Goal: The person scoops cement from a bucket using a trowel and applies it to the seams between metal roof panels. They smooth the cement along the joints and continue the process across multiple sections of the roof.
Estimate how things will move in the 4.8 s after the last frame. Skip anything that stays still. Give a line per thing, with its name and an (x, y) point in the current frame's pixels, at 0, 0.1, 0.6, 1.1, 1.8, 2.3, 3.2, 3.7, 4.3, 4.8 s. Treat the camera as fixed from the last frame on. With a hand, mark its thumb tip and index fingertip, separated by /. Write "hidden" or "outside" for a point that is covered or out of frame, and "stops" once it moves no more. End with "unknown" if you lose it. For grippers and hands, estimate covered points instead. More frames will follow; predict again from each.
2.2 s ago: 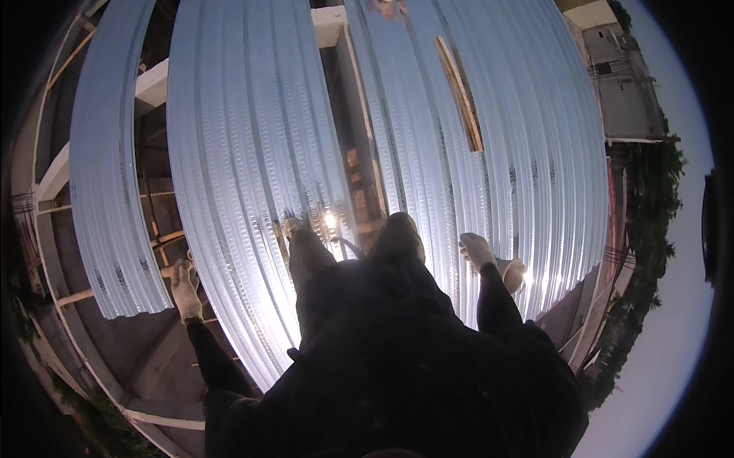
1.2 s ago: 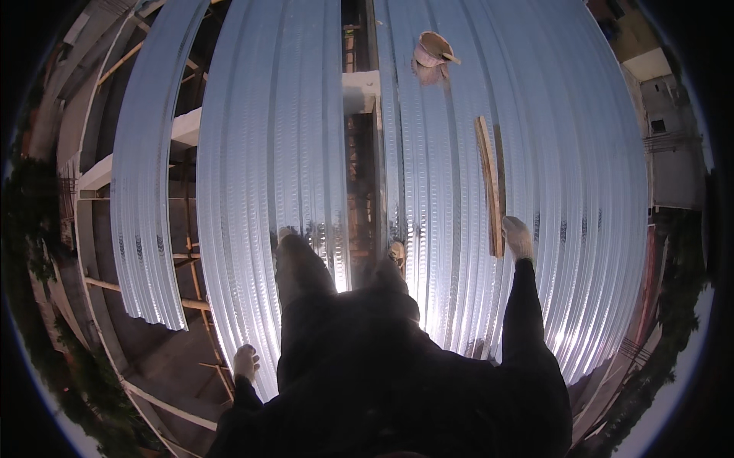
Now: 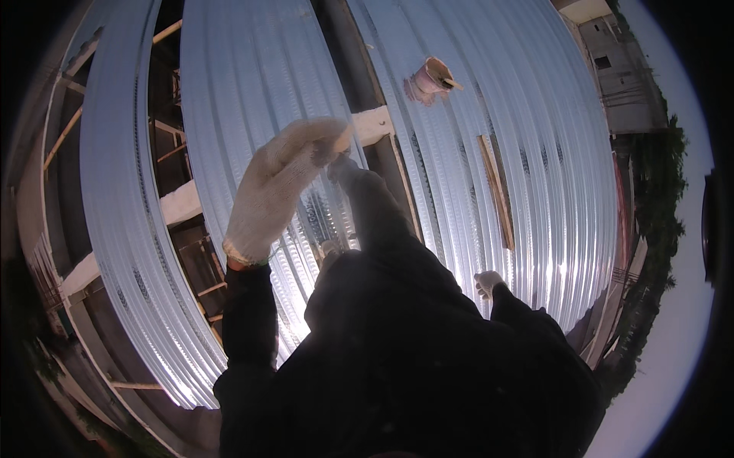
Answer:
cement trowel: (448, 81) (448, 81) (448, 81) (448, 81) (445, 82) (422, 72) (379, 58) (373, 64) (377, 69) (379, 72)
left hand: (329, 161)/(340, 139) (421, 144)/(431, 117) (257, 92)/(254, 99) (238, 125)/(238, 132) (293, 44)/(287, 38) (306, 43)/(301, 35) (309, 26)/(298, 23) stops
right hand: (473, 272)/(474, 281) (471, 258)/(473, 267) outside outside (447, 78)/(454, 79) (455, 84)/(460, 88) (374, 56)/(378, 60) (363, 60)/(362, 64) (364, 39)/(367, 39) (368, 71)/(371, 74)

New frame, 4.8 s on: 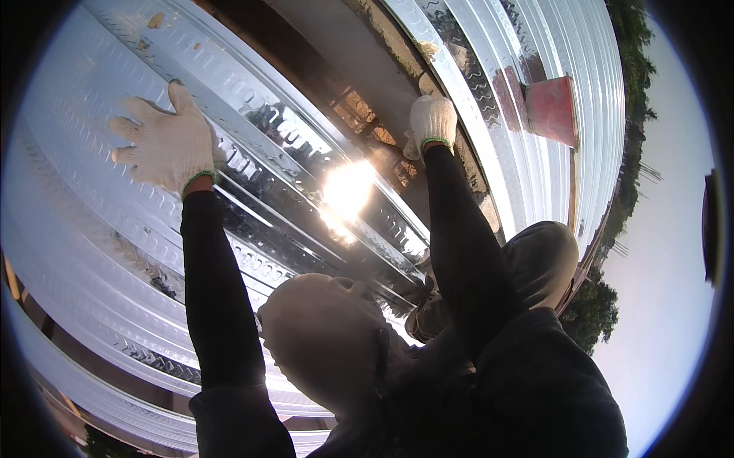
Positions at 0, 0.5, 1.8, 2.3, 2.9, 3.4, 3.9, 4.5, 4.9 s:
cement trowel: (427, 89) outside (405, 54) outside outside (416, 69) outside outside outside
left hand: (175, 86)/(132, 106) (182, 83)/(136, 99) (178, 91)/(132, 105) (196, 105)/(147, 109) (191, 104)/(143, 114) (194, 98)/(145, 105) (200, 102)/(149, 109) (207, 106)/(161, 111) (199, 105)/(151, 112)
right hand: (419, 112)/(421, 112) outside (383, 72)/(389, 74) outside outside (408, 86)/(410, 107) outside outside outside

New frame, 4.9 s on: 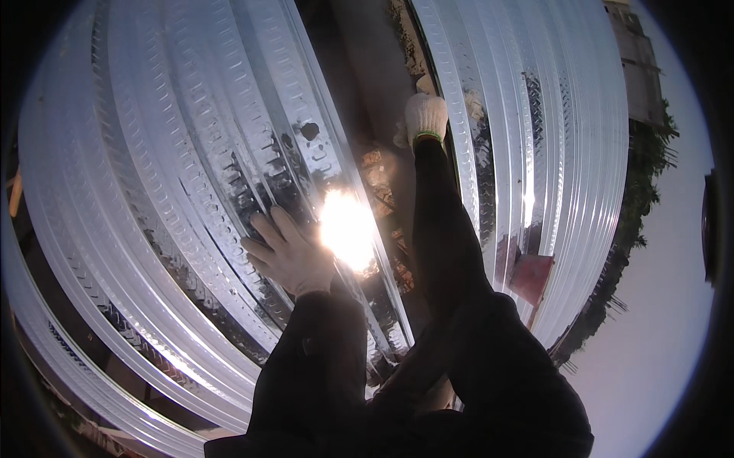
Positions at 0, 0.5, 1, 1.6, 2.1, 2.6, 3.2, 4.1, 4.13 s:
cement trowel: (424, 87) (445, 248) (445, 165) (445, 266) (437, 189) (429, 213) (304, 3) (364, 16) (363, 18)
left hand: (314, 221)/(274, 206) (318, 213)/(277, 198) (321, 207)/(278, 194) (318, 206)/(277, 193) (317, 204)/(273, 189) (313, 193)/(267, 179) (305, 190)/(258, 176) (310, 205)/(264, 186) (309, 206)/(263, 186)
right hand: (413, 112)/(415, 117) (437, 260)/(437, 269) (451, 195)/(457, 184) (455, 277)/(465, 280) (446, 213)/(452, 215) (438, 242)/(447, 233) (363, 44)/(375, 62) (365, 44)/(377, 45) (363, 46)/(376, 46)

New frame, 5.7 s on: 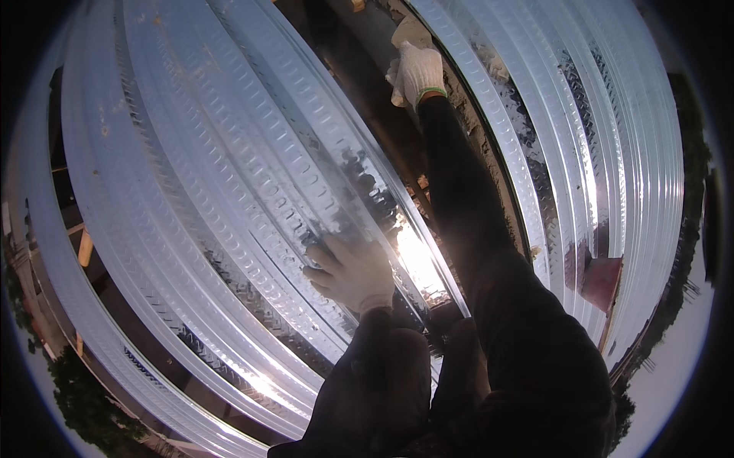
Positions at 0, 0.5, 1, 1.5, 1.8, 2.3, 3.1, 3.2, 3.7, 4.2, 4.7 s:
cement trowel: (409, 37) (406, 29) (457, 57) (469, 195) (441, 64) (505, 222) (528, 324) (534, 338) (503, 340) (521, 326) (525, 339)
left hand: (366, 241)/(325, 237) (369, 247)/(328, 234) (381, 242)/(341, 227) (368, 244)/(326, 234) (376, 237)/(334, 227) (371, 235)/(331, 233) (366, 219)/(320, 211) (366, 220)/(321, 211) (353, 215)/(305, 210) (359, 220)/(309, 213) (350, 214)/(298, 206)
right hand: (399, 43)/(393, 55) (371, 71)/(378, 61) (421, 87)/(435, 80) (462, 208)/(453, 222) (448, 80)/(461, 85) (516, 245)/(521, 244) (535, 348)/(537, 347) (538, 354)/(541, 354) (510, 362)/(516, 358) (512, 343)/(499, 347) (518, 348)/(505, 348)

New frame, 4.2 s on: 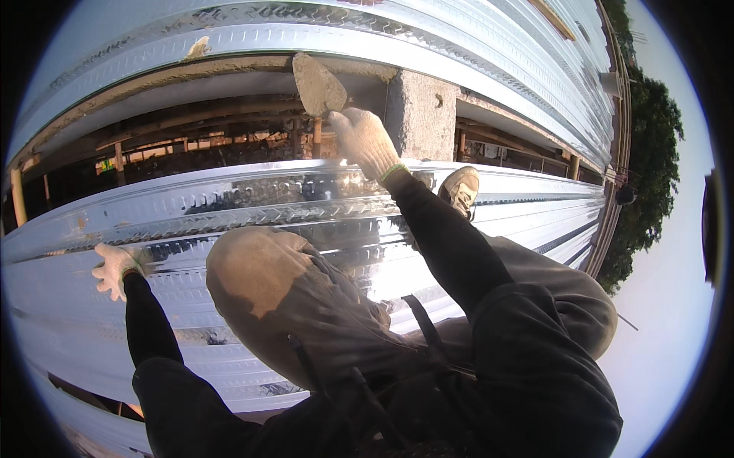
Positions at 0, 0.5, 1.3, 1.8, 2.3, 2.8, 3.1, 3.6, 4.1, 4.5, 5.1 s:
cement trowel: (320, 88) (375, 88) (321, 41) (407, 74) (332, 45) (301, 47) (294, 84) (329, 86) (363, 81) (374, 84) (419, 98)
right hand: (334, 115)/(342, 134) (384, 104)/(378, 122) (342, 78)/(352, 82) (427, 88)/(425, 83) (372, 65)/(381, 53) (336, 57)/(349, 45) (324, 99)/(335, 87) (353, 111)/(364, 102) (385, 111)/(396, 109) (392, 112)/(402, 120) (455, 119)/(464, 117)

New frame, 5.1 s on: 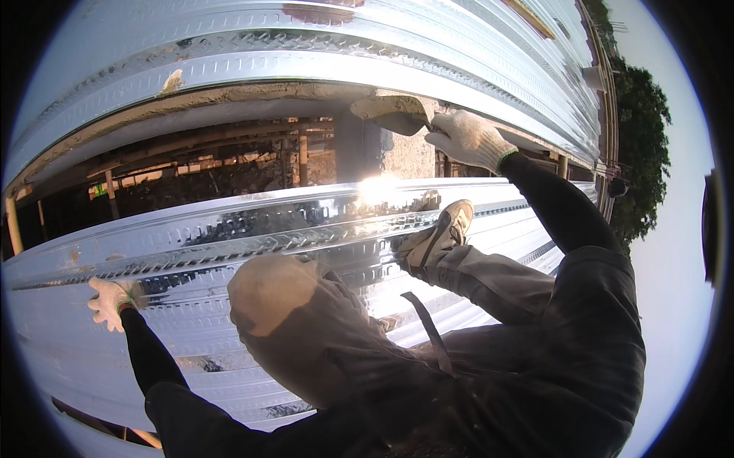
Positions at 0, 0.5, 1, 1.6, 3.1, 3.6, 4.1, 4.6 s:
cement trowel: (396, 114) (492, 181) (487, 146) outside stops
wooden plank: (528, 16) (528, 16) (528, 16) (528, 16) outside (548, 47) (535, 78) (531, 81)
left hand: (91, 280)/(92, 304) (91, 284)/(86, 299) (138, 292)/(125, 300) (309, 107)/(290, 79) (431, 35)/(420, 22) (427, 34)/(415, 21) (425, 25)/(410, 17) (426, 24)/(410, 16)
right hand: (432, 135)/(442, 132) (500, 211)/(498, 223) (483, 176)/(477, 181) outside outside (529, 63)/(527, 62) (502, 104)/(516, 113) (503, 82)/(519, 98)

